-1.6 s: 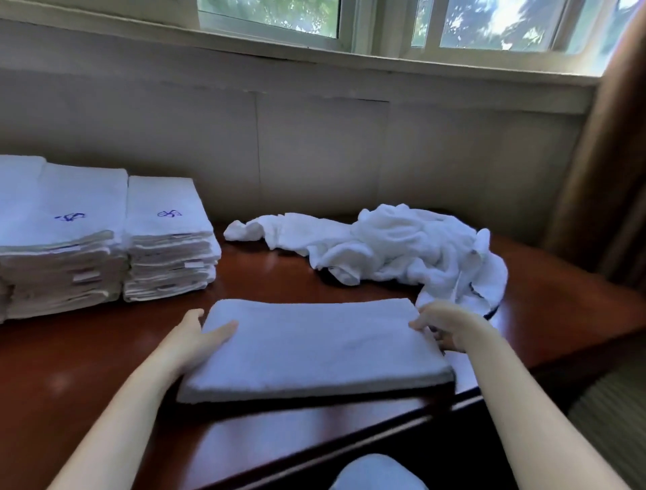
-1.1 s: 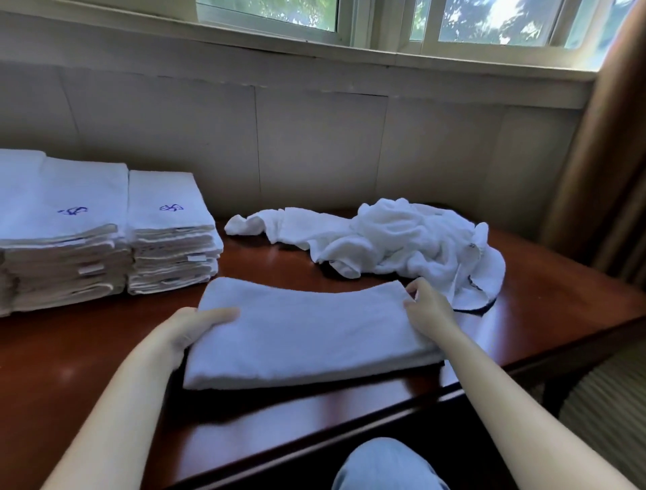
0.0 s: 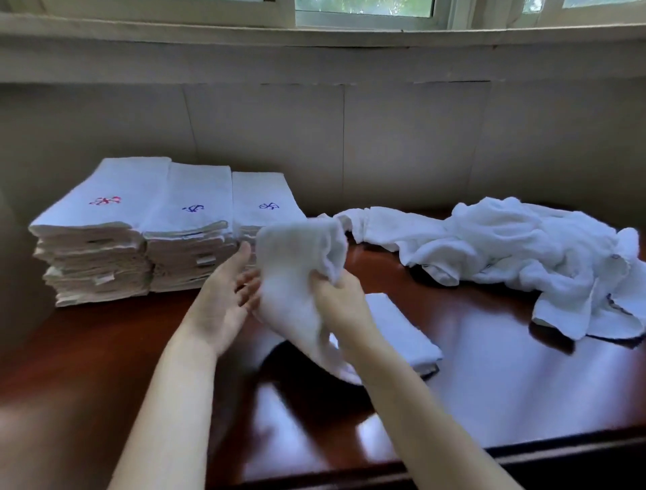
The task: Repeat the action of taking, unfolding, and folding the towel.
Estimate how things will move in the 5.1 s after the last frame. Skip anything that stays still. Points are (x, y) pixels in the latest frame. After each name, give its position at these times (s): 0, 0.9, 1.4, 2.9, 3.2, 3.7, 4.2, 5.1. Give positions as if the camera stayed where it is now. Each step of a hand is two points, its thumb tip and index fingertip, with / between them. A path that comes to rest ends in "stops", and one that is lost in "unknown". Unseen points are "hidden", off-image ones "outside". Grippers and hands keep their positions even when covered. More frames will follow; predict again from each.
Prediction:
white towel with red flower logo: (318, 313) (320, 353) (319, 344) (203, 193) (204, 194) (199, 189) (205, 192) (196, 194)
left hand: (254, 243)/(263, 251) (291, 348)/(281, 359) (291, 342)/(287, 319) (170, 210)/(175, 201) (170, 208)/(178, 192) (165, 206)/(168, 203) (173, 215)/(189, 197) (167, 211)/(182, 209)
right hand: (315, 274)/(305, 277) (376, 308)/(402, 282) (354, 323)/(362, 293) (221, 195)/(224, 182) (210, 177)/(213, 172) (215, 181)/(215, 175) (205, 147)/(223, 167) (162, 184)/(170, 178)

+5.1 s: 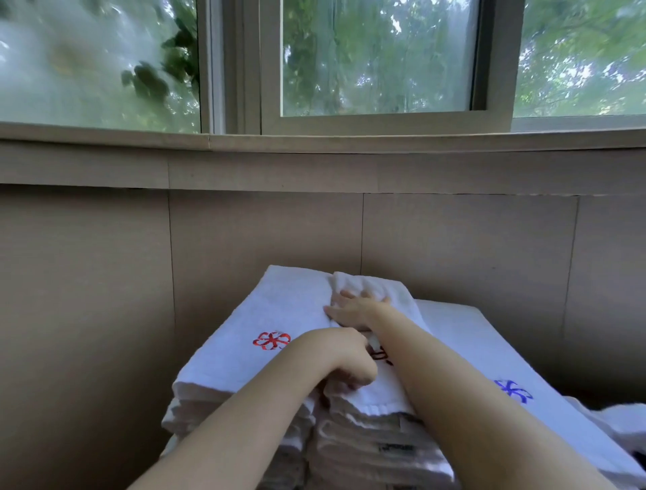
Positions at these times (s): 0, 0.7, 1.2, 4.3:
white towel with red flower logo: (373, 333) (371, 339) (378, 327) (406, 346)
left hand: (348, 372)/(362, 363) (360, 395)/(355, 336) (358, 387)/(358, 388) outside
right hand: (326, 307)/(333, 296) (339, 298)/(340, 287) (356, 356)/(338, 337) unknown

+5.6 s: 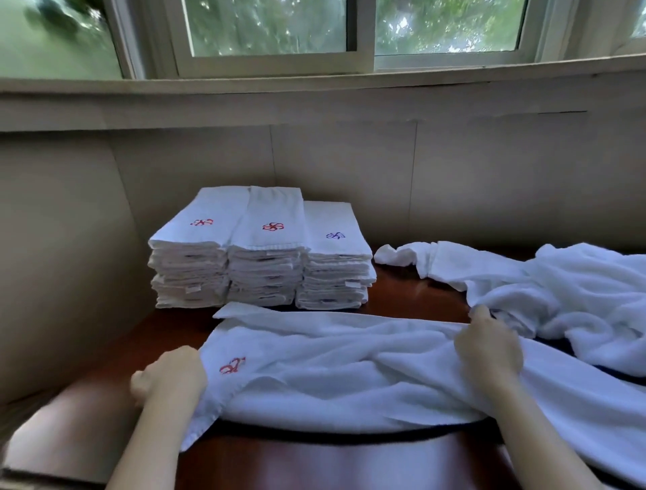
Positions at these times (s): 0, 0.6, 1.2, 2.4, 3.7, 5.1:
white towel with red flower logo: (389, 376) (391, 383) (375, 369) (278, 396) (335, 409) (352, 422)
left hand: (181, 371)/(188, 365) (373, 430)/(382, 414) (308, 441)/(320, 468) (320, 366)/(308, 360) (219, 319)/(223, 316) (171, 399)/(174, 392)
right hand: (477, 331)/(476, 322) (453, 363)/(467, 359) (514, 266)/(504, 258) (470, 347)/(487, 327) (460, 327)/(463, 337) (449, 392)/(429, 362)

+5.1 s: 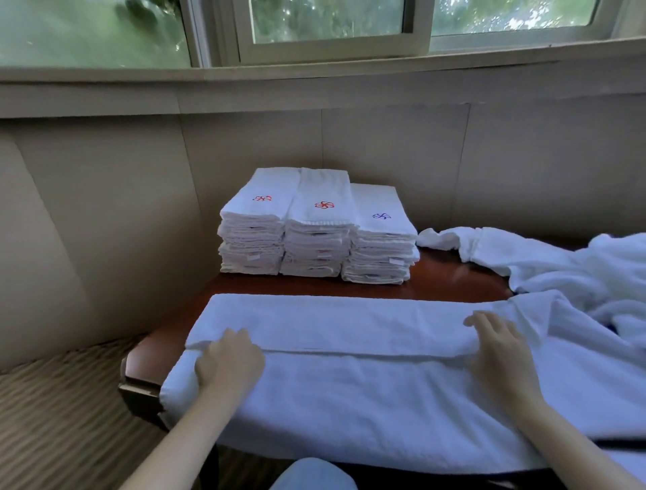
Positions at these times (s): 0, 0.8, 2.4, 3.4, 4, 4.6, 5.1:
white towel with red flower logo: (399, 376) (383, 358) (412, 363) (410, 361) (406, 360) (404, 362) (406, 366)
left hand: (247, 341)/(247, 336) (508, 355)/(488, 333) (500, 357)/(523, 339) (499, 368)/(525, 373) (510, 365)/(529, 358) (438, 321)/(443, 306) (334, 309)/(327, 291)
right hand: (491, 361)/(473, 333) outside outside/(634, 320) outside (634, 335)/(634, 325) (559, 329)/(569, 310) (507, 341)/(507, 320)

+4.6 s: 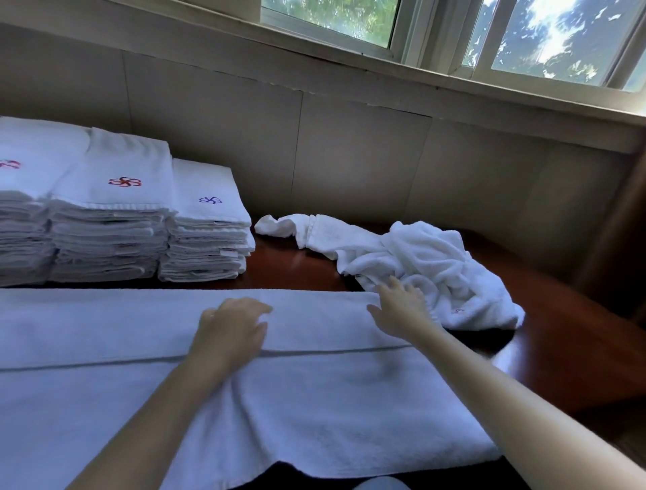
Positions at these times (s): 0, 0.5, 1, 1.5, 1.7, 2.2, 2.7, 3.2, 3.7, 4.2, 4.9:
white towel with red flower logo: (232, 369) (235, 372) (233, 372) (234, 378) (235, 379) (229, 370) (215, 321) (217, 316) (210, 348) (216, 357) (230, 356)
left hand: (266, 316)/(272, 298) (134, 323)/(127, 299) outside outside outside outside outside outside (148, 314)/(151, 295) (221, 323)/(215, 303) outside
right hand: (367, 304)/(374, 285) (330, 322)/(331, 301) (289, 341)/(282, 316) (226, 411)/(208, 373) (233, 431)/(217, 382) (233, 401)/(226, 405) (235, 281)/(249, 291) (223, 284)/(253, 288) (401, 345)/(388, 351) (444, 341)/(442, 346) (177, 361)/(203, 316)

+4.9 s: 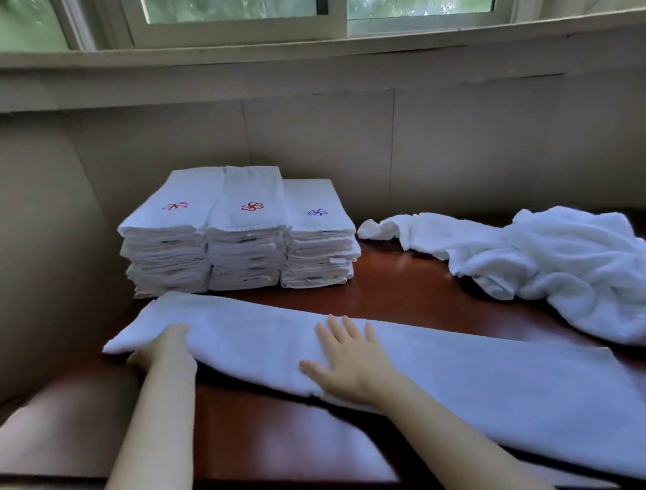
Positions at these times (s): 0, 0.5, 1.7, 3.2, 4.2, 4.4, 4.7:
white towel with red flower logo: (348, 359) (370, 379) (473, 383) (393, 368) (328, 173) (312, 194) (313, 196)
left hand: (159, 342)/(150, 357) (310, 315)/(326, 309) (380, 340)/(346, 344) (361, 353)/(360, 322) (300, 157)/(303, 145) (289, 202)/(284, 202) (286, 209)/(289, 193)
right hand: (305, 361)/(321, 321) (401, 331)/(394, 333) (623, 373)/outside (410, 330)/(409, 313) (357, 148)/(348, 119) (327, 199)/(331, 206) (338, 210)/(337, 207)

